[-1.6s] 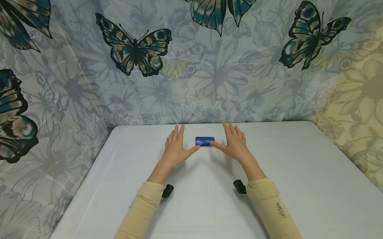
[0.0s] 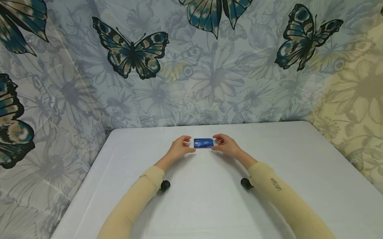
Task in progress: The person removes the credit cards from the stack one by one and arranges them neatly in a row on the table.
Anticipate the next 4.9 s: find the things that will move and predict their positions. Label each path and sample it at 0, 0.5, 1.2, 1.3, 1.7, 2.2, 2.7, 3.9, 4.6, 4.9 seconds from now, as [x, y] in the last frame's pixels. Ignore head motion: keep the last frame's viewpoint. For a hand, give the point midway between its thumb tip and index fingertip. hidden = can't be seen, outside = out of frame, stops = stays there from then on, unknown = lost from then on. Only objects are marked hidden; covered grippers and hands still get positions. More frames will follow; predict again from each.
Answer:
blue VIP card: [203, 143] [203, 143] [204, 144] [204, 144] [204, 144] [204, 143] [203, 143] [187, 160] [160, 175] [150, 177]
left hand: [198, 144] [199, 144] [202, 145] [201, 145] [202, 145] [202, 145] [201, 143] [184, 161] [155, 176] [145, 179]
right hand: [218, 143] [217, 143] [217, 144] [217, 144] [217, 145] [217, 144] [216, 143] [201, 160] [174, 176] [164, 178]

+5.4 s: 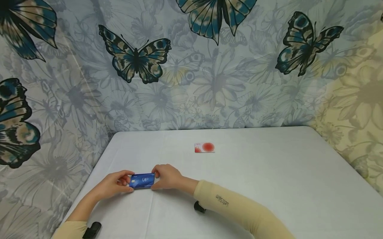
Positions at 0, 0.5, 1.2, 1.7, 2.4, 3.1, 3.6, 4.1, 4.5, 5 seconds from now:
left hand: [139, 182] [137, 181] [138, 182] [147, 182] [169, 188] [196, 188] [208, 181] [208, 169] [206, 162] [204, 156]
right hand: [157, 182] [156, 181] [156, 181] [165, 180] [186, 184] [207, 188] [218, 179] [220, 168] [219, 161] [220, 154]

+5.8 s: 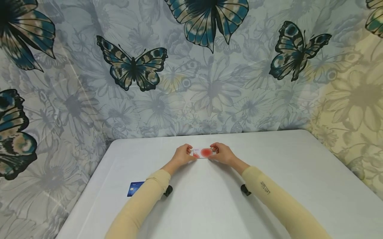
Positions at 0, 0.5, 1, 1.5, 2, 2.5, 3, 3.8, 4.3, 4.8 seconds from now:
white card with red circles: [202, 153] [203, 153] [203, 153] [202, 152] [202, 152] [201, 155] [198, 160] [193, 176] [189, 183] [184, 187]
left hand: [199, 154] [200, 155] [200, 155] [200, 154] [199, 153] [197, 156] [195, 162] [189, 178] [185, 186] [179, 190]
right hand: [215, 153] [215, 154] [215, 154] [214, 152] [214, 152] [213, 155] [211, 161] [206, 177] [203, 185] [197, 188]

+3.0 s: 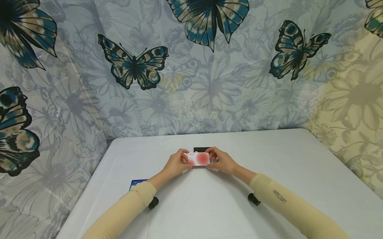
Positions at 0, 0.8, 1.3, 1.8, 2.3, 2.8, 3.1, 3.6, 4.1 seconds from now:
white card with red circles: [199, 159] [193, 174] [190, 181] [184, 185] [175, 184] [168, 183] [166, 183] stops
left hand: [195, 160] [190, 176] [186, 184] [180, 187] [171, 187] [164, 185] [162, 185] stops
right hand: [212, 160] [207, 175] [203, 183] [198, 185] [189, 185] [182, 183] [179, 184] stops

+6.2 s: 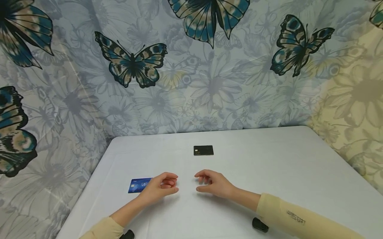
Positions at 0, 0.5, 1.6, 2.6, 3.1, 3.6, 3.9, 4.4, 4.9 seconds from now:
left hand: [183, 184] [192, 189] [200, 193] [202, 173] [201, 162] [200, 154] [200, 151] stops
right hand: [201, 184] [211, 188] [220, 192] [220, 171] [219, 161] [220, 152] [219, 150] [217, 150] [216, 151]

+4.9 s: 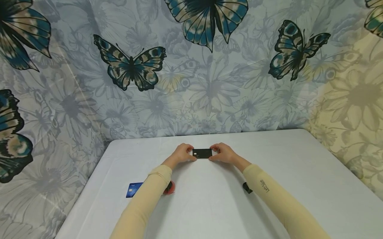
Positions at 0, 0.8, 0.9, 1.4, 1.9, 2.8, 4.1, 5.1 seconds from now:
black chip card: [202, 153] [202, 152] [202, 152] [202, 151] [201, 152] [199, 163] [195, 181] [190, 185]
left hand: [201, 154] [200, 154] [200, 153] [200, 153] [198, 154] [197, 165] [192, 184] [186, 187]
right hand: [215, 154] [215, 152] [215, 152] [215, 152] [214, 152] [213, 164] [210, 182] [204, 186]

